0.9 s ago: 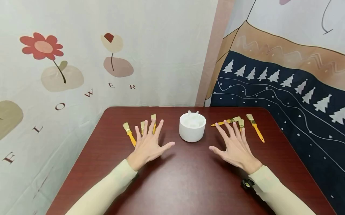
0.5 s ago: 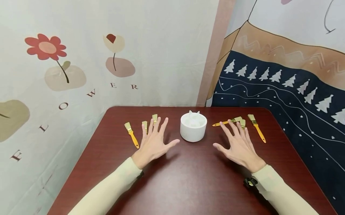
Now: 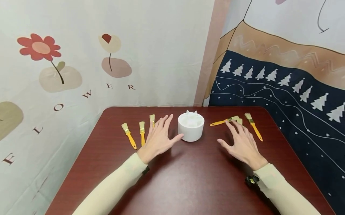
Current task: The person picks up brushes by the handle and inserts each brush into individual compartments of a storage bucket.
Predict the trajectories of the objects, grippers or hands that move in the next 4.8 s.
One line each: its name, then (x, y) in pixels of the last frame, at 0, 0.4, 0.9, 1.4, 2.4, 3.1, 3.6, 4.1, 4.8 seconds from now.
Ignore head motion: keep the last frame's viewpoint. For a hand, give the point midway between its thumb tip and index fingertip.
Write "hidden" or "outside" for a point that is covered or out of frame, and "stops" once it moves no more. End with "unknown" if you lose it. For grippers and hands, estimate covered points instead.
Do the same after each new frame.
yellow-handled paintbrush: (240, 122) (240, 122) (240, 122) (240, 122) (241, 132) (242, 132) (237, 130) (230, 127) (224, 122)
left hand: (173, 124) (178, 122) (182, 120) stops
right hand: (218, 131) (222, 129) (227, 126) (232, 126) (235, 129) (239, 127) (235, 124) (227, 122) (221, 118)

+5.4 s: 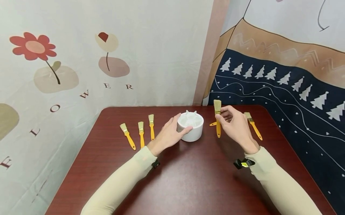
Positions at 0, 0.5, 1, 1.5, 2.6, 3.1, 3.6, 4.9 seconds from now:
yellow-handled paintbrush: (218, 118) (212, 113) (204, 108) (197, 108) (189, 121) (187, 123) stops
right hand: (214, 114) (207, 109) (200, 104) (193, 106) (185, 120) (183, 124) (184, 126) (186, 125)

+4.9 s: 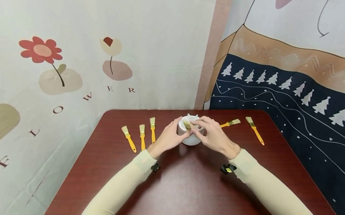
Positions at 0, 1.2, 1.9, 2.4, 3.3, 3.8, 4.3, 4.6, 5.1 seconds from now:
right hand: (187, 128) (207, 121) (217, 119) (220, 120) (225, 122) (226, 124) (225, 126) stops

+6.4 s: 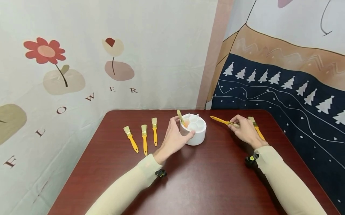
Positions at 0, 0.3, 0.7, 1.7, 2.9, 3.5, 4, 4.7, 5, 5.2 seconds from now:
yellow-handled paintbrush: (226, 122) (226, 122) (225, 121) (225, 121) (222, 118) (218, 115) (209, 113) (196, 117) (194, 120) (192, 122)
right hand: (226, 124) (226, 123) (224, 123) (224, 121) (220, 116) (216, 114) (206, 113) (193, 116) (190, 120) (188, 123)

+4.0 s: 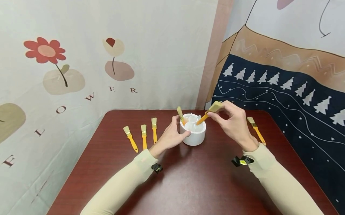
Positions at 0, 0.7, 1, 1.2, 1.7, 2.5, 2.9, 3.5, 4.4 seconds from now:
yellow-handled paintbrush: (209, 113) (196, 117) (194, 121) (192, 123) (190, 126) (190, 125) (185, 122) stops
right hand: (206, 113) (193, 116) (190, 120) (188, 123) (186, 127) (188, 127) (195, 125) (207, 121) (223, 118)

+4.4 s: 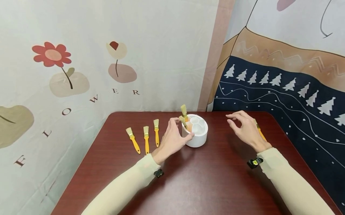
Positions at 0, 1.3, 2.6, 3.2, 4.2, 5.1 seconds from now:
yellow-handled paintbrush: (260, 131) (260, 131) (254, 126) (253, 127) (243, 124) (231, 122)
right hand: (224, 119) (242, 120) (252, 126) (249, 126) (239, 124) (230, 123)

